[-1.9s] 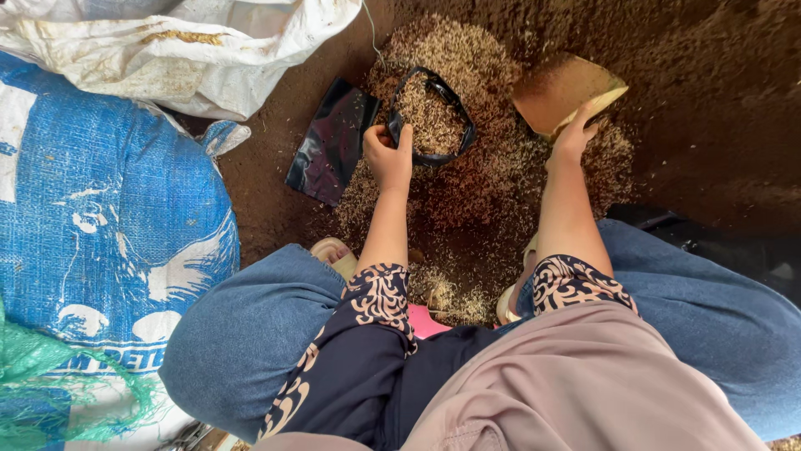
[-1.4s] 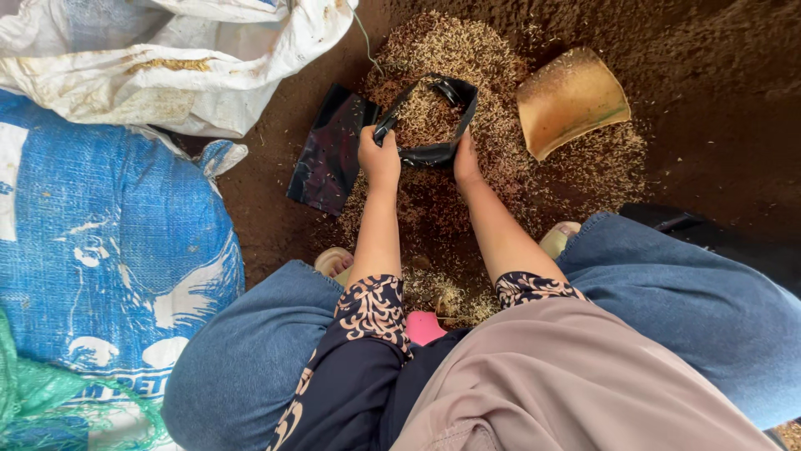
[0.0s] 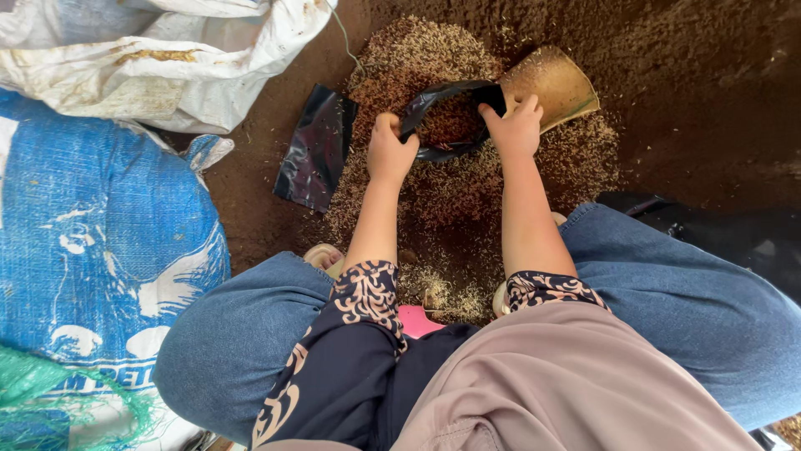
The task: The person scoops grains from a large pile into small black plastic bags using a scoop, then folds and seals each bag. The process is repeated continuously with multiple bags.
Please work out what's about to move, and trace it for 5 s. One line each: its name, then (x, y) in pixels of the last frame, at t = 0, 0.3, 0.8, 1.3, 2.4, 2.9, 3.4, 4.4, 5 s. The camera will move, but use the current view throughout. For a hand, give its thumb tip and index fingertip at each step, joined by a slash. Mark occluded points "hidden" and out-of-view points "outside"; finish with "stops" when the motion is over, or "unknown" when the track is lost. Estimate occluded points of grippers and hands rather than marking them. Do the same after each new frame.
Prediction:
open black plastic bag of grain: (451, 120) (450, 115) (442, 133) (446, 117) (472, 113) (467, 131) (468, 139) (478, 103) (469, 114)
left hand: (414, 136)/(397, 127) (400, 90)/(396, 98) (408, 106)/(401, 95) (440, 171)/(420, 165) (439, 148)/(431, 145) (403, 101)/(398, 96) (451, 111)/(444, 111) (450, 162)/(438, 175) (451, 117)/(422, 121)
right hand: (487, 107)/(517, 101) (504, 118)/(500, 120) (458, 138)/(465, 105) (457, 93)/(462, 92) (482, 155)/(491, 149) (559, 102)/(549, 116) (500, 141)/(498, 158) (502, 109)/(513, 117) (483, 132)/(462, 126)

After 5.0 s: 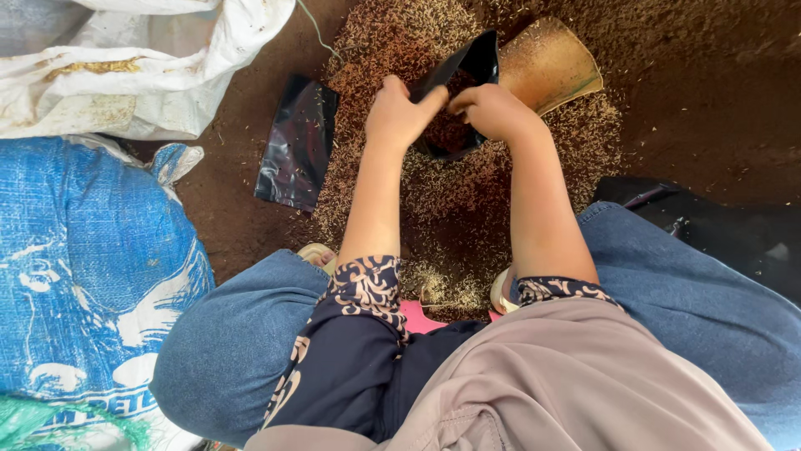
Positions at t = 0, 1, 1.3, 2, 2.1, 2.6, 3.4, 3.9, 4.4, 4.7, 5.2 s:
open black plastic bag of grain: (456, 95) (456, 101) (455, 95) (470, 95) (464, 97) (449, 107) (451, 101) (459, 119) (453, 112) (466, 120) (451, 121)
left hand: (436, 99)/(404, 103) (429, 101)/(415, 116) (424, 97)/(415, 113) (456, 56)/(447, 55) (448, 54)/(437, 56) (459, 157)/(439, 171) (419, 98)/(415, 109) (482, 136)/(478, 140) (462, 127)/(457, 134) (451, 115)/(449, 118) (415, 97)/(415, 93)
right hand: (471, 115)/(448, 109) (454, 138)/(449, 130) (454, 155)/(445, 148) (481, 120)/(506, 140) (497, 124)/(502, 138) (458, 40)/(468, 42) (491, 85)/(483, 76) (448, 130)/(445, 122) (440, 113)/(441, 98) (450, 122)/(453, 104) (447, 135)/(439, 119)

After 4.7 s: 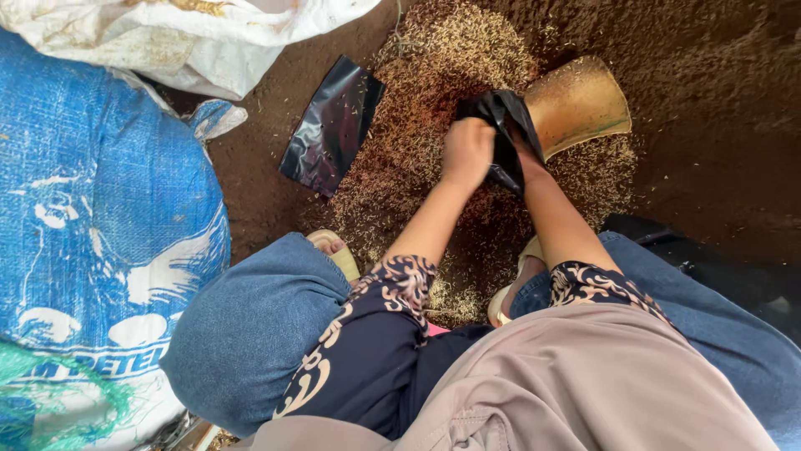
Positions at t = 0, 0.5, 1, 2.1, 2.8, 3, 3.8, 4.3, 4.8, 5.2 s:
tan curved plastic scoop: (577, 104) (577, 104) (577, 104) (577, 104) (577, 104) (577, 104) (577, 158) (541, 197) (511, 190) (517, 188)
open black plastic bag of grain: (501, 135) (482, 134) (501, 113) (496, 125) (505, 87) (507, 84) (502, 98) stops
left hand: (488, 129)/(485, 130) (451, 105)/(448, 101) (473, 105)/(463, 99) (451, 85)/(437, 115) (461, 60)/(447, 75) (466, 68)/(448, 89) (413, 147)/(396, 147) (413, 161)/(379, 151) (443, 161)/(420, 154) (503, 174)/(485, 155)
right hand: (483, 135)/(486, 118) (475, 148)/(468, 131) (463, 134)/(461, 136) (592, 122)/(627, 154) (551, 85)/(555, 83) (589, 76)/(604, 90) (605, 163)/(626, 140) (555, 176)/(586, 163) (520, 189)/(550, 180) (517, 191)/(508, 184)

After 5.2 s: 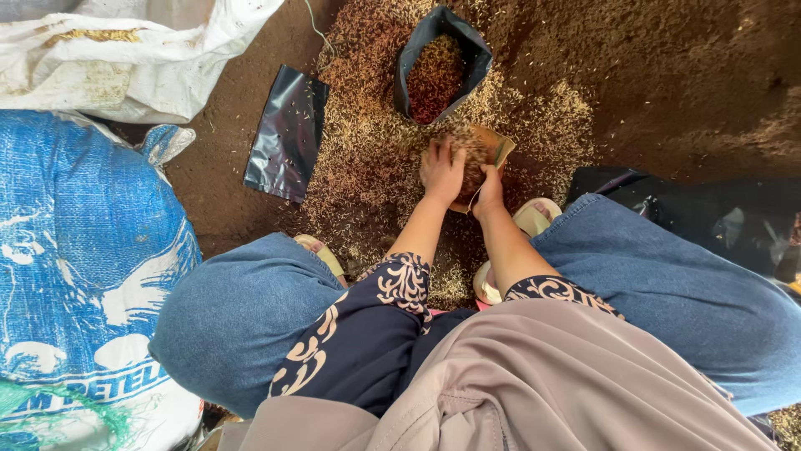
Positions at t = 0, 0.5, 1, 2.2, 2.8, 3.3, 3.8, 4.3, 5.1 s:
tan curved plastic scoop: (481, 160) (533, 116) (474, 76) (480, 186) (501, 148) (477, 39) (564, 99) (557, 124) (557, 124)
open black plastic bag of grain: (441, 68) (441, 68) (415, 67) (431, 74) (431, 74) (417, 58) (437, 61) (438, 71) (445, 75)
left hand: (462, 148)/(443, 133) (412, 105)/(405, 125) (417, 107)/(412, 121) (395, 170)/(364, 182) (421, 144)/(425, 142) (417, 100)/(402, 111) (418, 78)/(396, 73) (409, 57)/(402, 64) (402, 62)/(397, 74)
right hand: (483, 164)/(475, 160) (560, 115)/(551, 107) (491, 49)/(549, 38) (496, 181)/(527, 155) (520, 151)/(543, 129) (462, 40)/outside (581, 95)/(621, 115) (464, 70)/(483, 78) (497, 16)/(501, 17)

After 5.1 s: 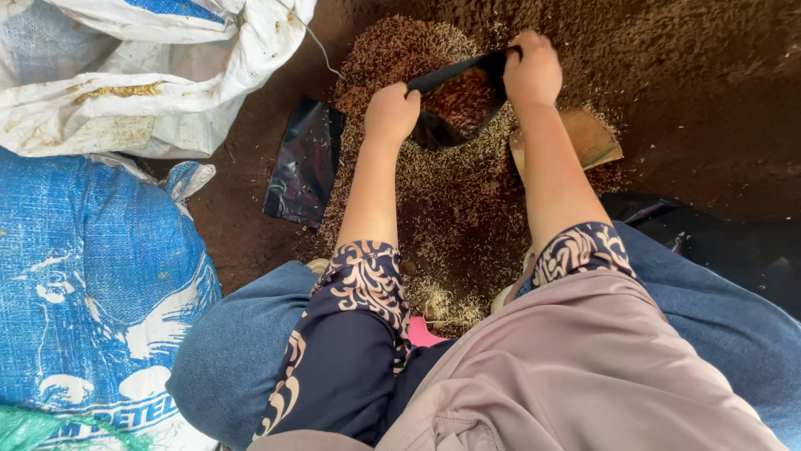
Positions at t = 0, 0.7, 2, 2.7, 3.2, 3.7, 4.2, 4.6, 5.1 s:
open black plastic bag of grain: (457, 100) (479, 85) (476, 93) (459, 104) (454, 108) (480, 116) (468, 111) (452, 114) (464, 110)
left hand: (413, 93)/(409, 103) (427, 105)/(418, 100) (449, 85)/(463, 40) (485, 164)/(474, 169) (487, 164)/(488, 161) (423, 101)/(421, 102) (428, 82)/(409, 106) (425, 85)/(406, 69) (409, 142)/(409, 117)
right hand: (508, 42)/(511, 43) (491, 96)/(499, 92) (485, 127)/(486, 141) (464, 41)/(463, 38) (445, 101)/(462, 105) (485, 103)/(510, 114) (470, 123)/(462, 106) (470, 91)/(458, 83) outside

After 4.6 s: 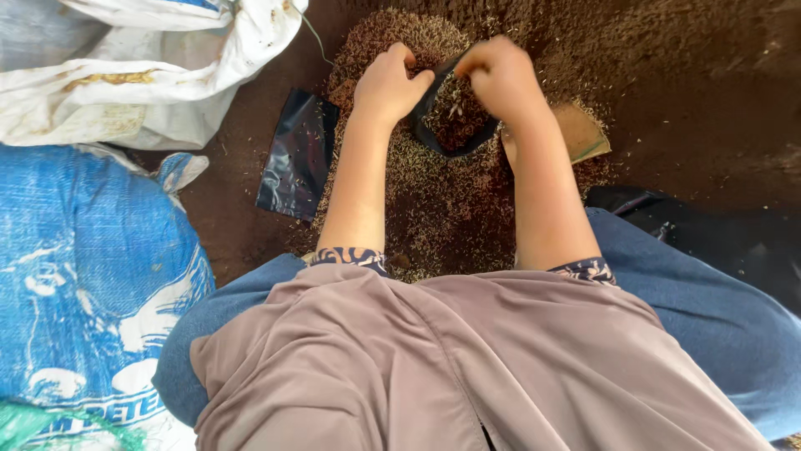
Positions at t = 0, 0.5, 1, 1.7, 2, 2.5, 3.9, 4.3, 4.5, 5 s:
tan curved plastic scoop: (576, 133) (576, 133) (576, 133) (550, 164) (545, 145) (602, 176) (503, 70) stops
open black plastic bag of grain: (453, 110) (468, 113) (474, 126) (466, 122) (467, 127) (446, 132) (463, 137) (599, 169) (605, 180) (597, 171)
left hand: (426, 81)/(407, 66) (410, 138)/(410, 113) (429, 191)/(424, 164) (443, 145)/(418, 111) (420, 137)/(416, 118) (393, 127)/(397, 110) (421, 129)/(422, 125) (558, 156)/(559, 146) (562, 169)/(560, 148) (535, 163)/(533, 145)
right hand: (470, 87)/(458, 79) outside/(398, 449) outside (570, 172)/(609, 174) (563, 153)/(608, 119) (618, 181)/(668, 157) (515, 134)/(512, 128) (652, 159)/(660, 155) (664, 176)/(678, 161) (588, 167)/(584, 158)

